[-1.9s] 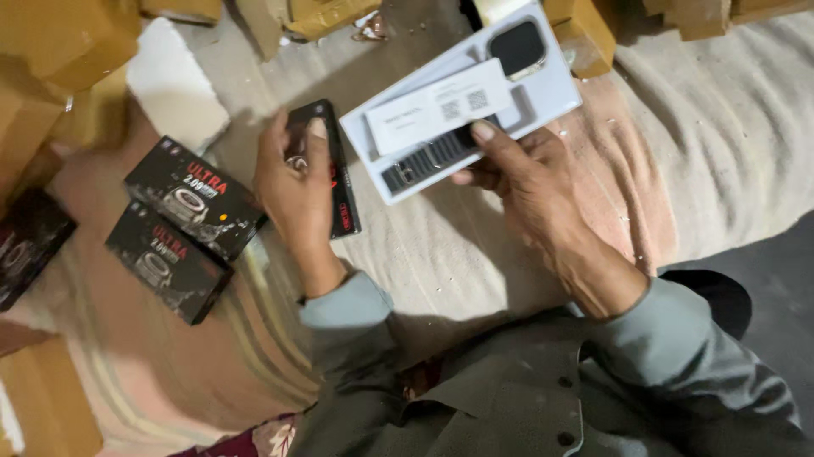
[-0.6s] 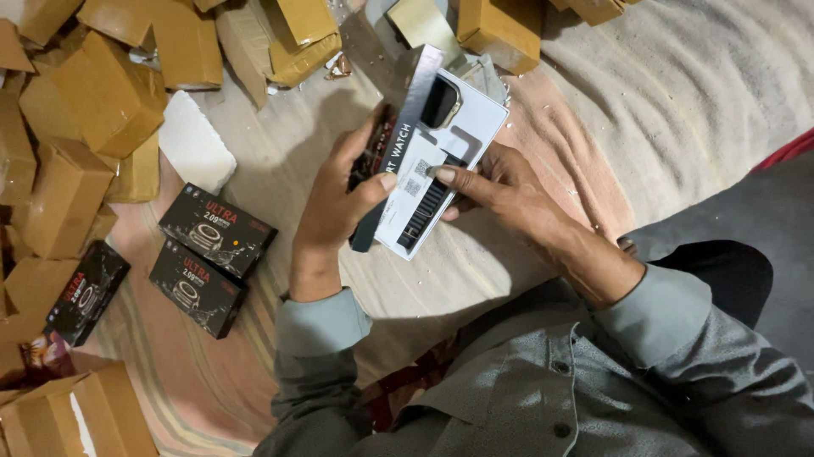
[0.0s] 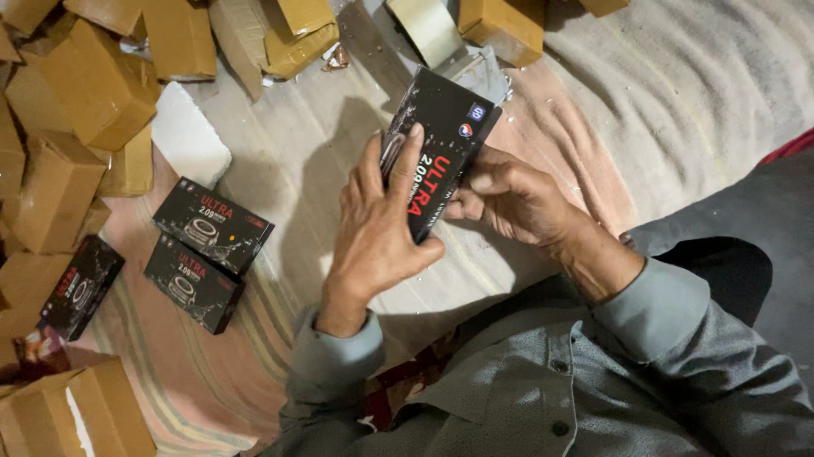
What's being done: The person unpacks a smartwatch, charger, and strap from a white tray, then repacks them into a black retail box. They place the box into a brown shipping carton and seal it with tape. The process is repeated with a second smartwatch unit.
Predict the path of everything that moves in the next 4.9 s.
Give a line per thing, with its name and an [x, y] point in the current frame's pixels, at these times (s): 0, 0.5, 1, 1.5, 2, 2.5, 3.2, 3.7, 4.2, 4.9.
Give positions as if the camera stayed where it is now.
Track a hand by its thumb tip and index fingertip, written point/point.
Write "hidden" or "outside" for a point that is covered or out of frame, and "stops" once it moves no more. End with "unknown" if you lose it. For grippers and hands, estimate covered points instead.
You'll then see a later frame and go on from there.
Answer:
black ULTRA smartwatch box: [435, 150] [406, 148] [384, 149] [388, 152] [389, 154] [388, 150] [383, 154] [375, 156] stops
left hand: [436, 242]/[410, 125] [388, 223]/[391, 140] [385, 191]/[359, 149] [382, 179]/[359, 152] [362, 168]/[354, 152] [361, 163]/[354, 151] [345, 148]/[342, 153] unknown
right hand: [468, 179]/[436, 159] [444, 153]/[451, 125] [421, 186]/[417, 145] [413, 191]/[407, 156] [413, 195]/[405, 160] [415, 193]/[408, 159] [410, 196]/[399, 158] [411, 195]/[400, 156] [416, 187]/[405, 148] [419, 194]/[410, 155]

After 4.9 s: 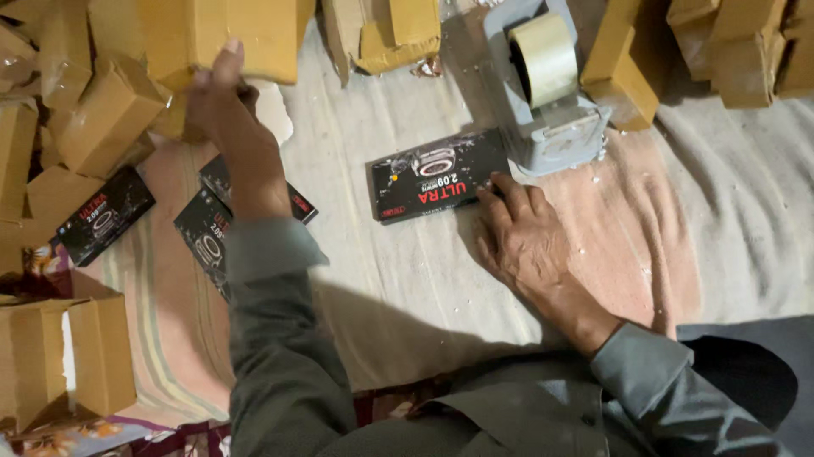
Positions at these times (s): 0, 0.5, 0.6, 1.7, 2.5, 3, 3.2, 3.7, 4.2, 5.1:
black ULTRA smartwatch box: [439, 175] [439, 175] [439, 175] [439, 175] [430, 185] [654, 163] [677, 212] [681, 261] [653, 264] [457, 191]
brown shipping carton: [244, 36] [448, 208] [461, 217] [473, 214] [361, 264] [458, 234] [486, 250] [521, 253] [511, 250] [463, 212]
left hand: [230, 50]/[228, 59] [412, 301]/[417, 280] [440, 302]/[445, 287] [428, 231]/[433, 199] [285, 295]/[310, 253] [399, 227]/[422, 194] [482, 201]/[497, 184] [554, 208]/[565, 202] [506, 191]/[523, 188] [381, 151]/[430, 148]
right hand: [480, 227]/[483, 187] [536, 171]/[531, 146] [555, 155]/[543, 153] [491, 225]/[522, 187] [447, 212]/[469, 141] [710, 180]/[725, 165] [771, 233]/[790, 193] [757, 288]/[749, 216] [673, 269]/[666, 202] [501, 256]/[497, 209]

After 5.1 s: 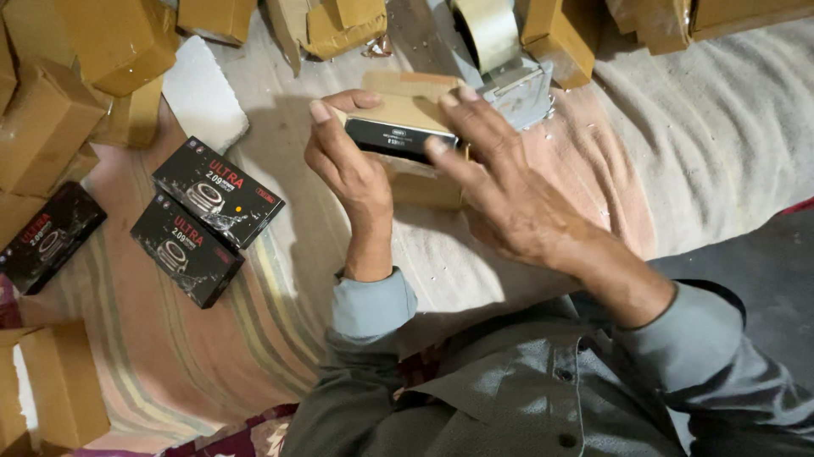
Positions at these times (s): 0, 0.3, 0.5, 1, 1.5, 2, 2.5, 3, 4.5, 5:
black ULTRA smartwatch box: [401, 138] [426, 124] [432, 124] [438, 126] hidden hidden hidden hidden hidden hidden
brown shipping carton: [410, 159] [431, 144] [440, 149] [439, 148] [436, 149] [419, 131] [387, 152] [391, 164] [372, 189] [376, 196]
strip of clear tape: hidden hidden hidden hidden hidden hidden hidden hidden [508, 144] [430, 179]
left hand: [320, 108]/[372, 105] [368, 141]/[372, 84] [384, 135]/[406, 99] [390, 110]/[386, 58] [410, 139]/[417, 116] [482, 181]/[380, 104] [463, 157]/[452, 107] [507, 114]/[457, 99] [463, 165]/[442, 154] [446, 200]/[383, 145]
right hand: [454, 200]/[435, 142] [458, 168]/[455, 120] [461, 161]/[458, 128] [484, 118]/[479, 91] [472, 170]/[461, 136] [465, 195]/[466, 101] [549, 102]/[548, 75] [517, 57]/[544, 56] [525, 153]/[526, 160] [436, 170]/[438, 169]

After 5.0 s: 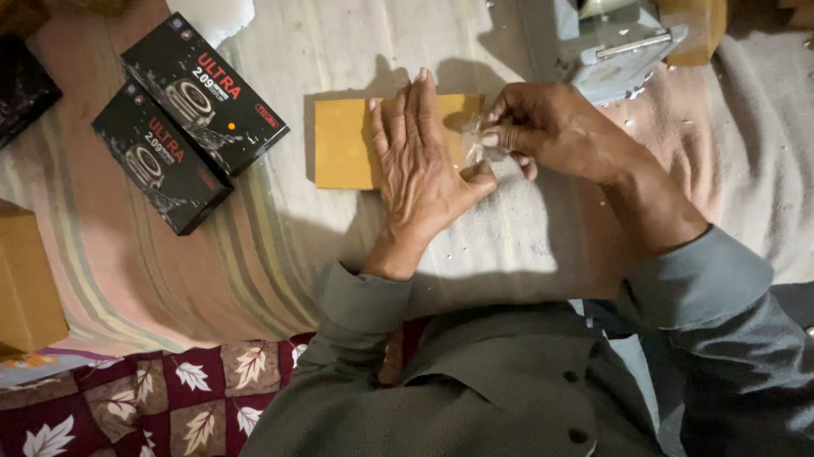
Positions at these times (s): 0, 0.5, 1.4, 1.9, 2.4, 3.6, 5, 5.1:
brown shipping carton: [394, 142] [397, 138] [410, 158] [499, 153] [484, 172] [401, 108] [439, 106] [434, 101]
strip of clear tape: [473, 140] [469, 133] [448, 117] [500, 109] [482, 170] hidden hidden hidden
left hand: [480, 165]/[419, 74] [480, 157]/[425, 69] [422, 104]/[370, 101] [504, 135]/[466, 64] [422, 134]/[373, 78] [315, 65]/[307, 49] [421, 69]/[403, 55] [432, 85]/[408, 46]
right hand: [487, 131]/[487, 128] [477, 133]/[501, 128] [479, 200]/[487, 133] [500, 125]/[550, 88] [534, 129]/[551, 120] [470, 97]/[518, 34] [446, 72]/[476, 53] [440, 109]/[470, 52]

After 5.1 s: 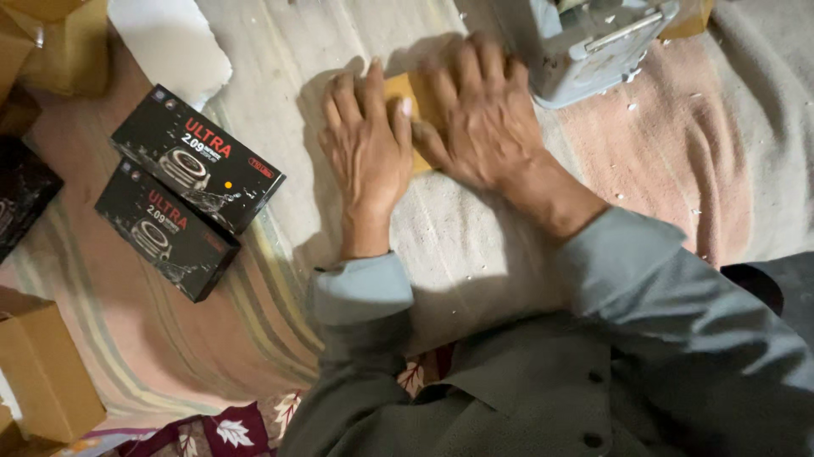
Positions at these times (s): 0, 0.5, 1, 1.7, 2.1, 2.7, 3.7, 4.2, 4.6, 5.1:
brown shipping carton: [413, 121] [411, 127] [415, 125] [429, 121] [428, 121] [396, 103] [430, 116] [425, 118] [429, 117] [426, 105]
left hand: [409, 105]/[380, 71] [419, 184]/[381, 108] [372, 167]/[333, 140] [401, 103]/[354, 95] [391, 113]/[358, 98] [311, 138]/[298, 111] [406, 97]/[369, 83] [404, 91]/[397, 72] [414, 84]/[404, 74] [416, 89]/[395, 61]
right hand: [420, 127]/[440, 68] [454, 176]/[434, 91] [435, 166]/[478, 63] [456, 94]/[473, 51] [449, 100]/[473, 54] [466, 96]/[499, 33] [446, 91]/[473, 45] [429, 89]/[440, 68] [424, 92]/[439, 68] [424, 91]/[444, 53]

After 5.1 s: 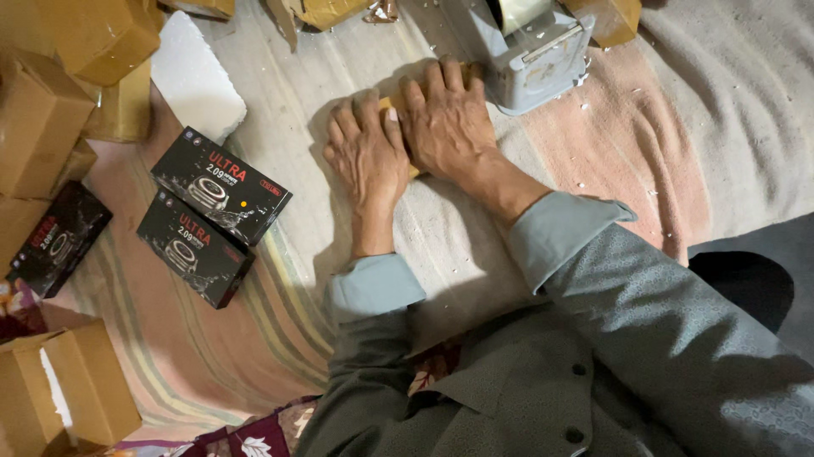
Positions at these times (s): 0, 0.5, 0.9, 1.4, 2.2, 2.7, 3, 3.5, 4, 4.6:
brown shipping carton: [401, 127] [395, 140] [398, 132] [401, 138] [393, 133] [395, 129] [393, 134] [413, 178] outside hidden
left hand: [390, 115]/[372, 94] [407, 177]/[364, 135] [419, 142]/[365, 99] [379, 113]/[360, 109] [409, 177]/[351, 119] [406, 185]/[358, 131] [364, 177]/[343, 142] [350, 190]/[283, 177] [324, 165]/[302, 145] [320, 181]/[310, 163]
right hand: [396, 116]/[411, 85] [418, 189]/[419, 101] [417, 188]/[411, 89] [405, 129]/[414, 80] [427, 177]/[431, 91] [435, 177]/[443, 99] [439, 161]/[489, 64] [490, 174]/[488, 115] outside [429, 193]/[418, 194]

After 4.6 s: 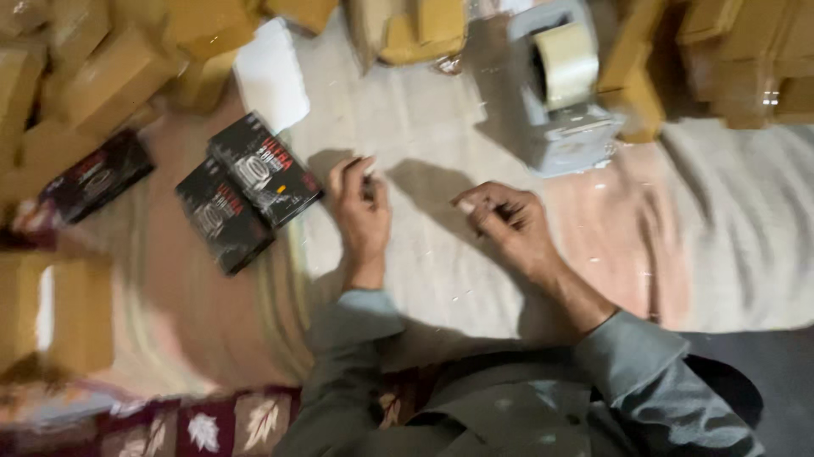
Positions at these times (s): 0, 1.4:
black ULTRA smartwatch box: [267, 169] [440, 145]
left hand: [372, 176]/[370, 158] [459, 183]/[440, 145]
right hand: [469, 206]/[459, 205] [471, 172]/[472, 169]

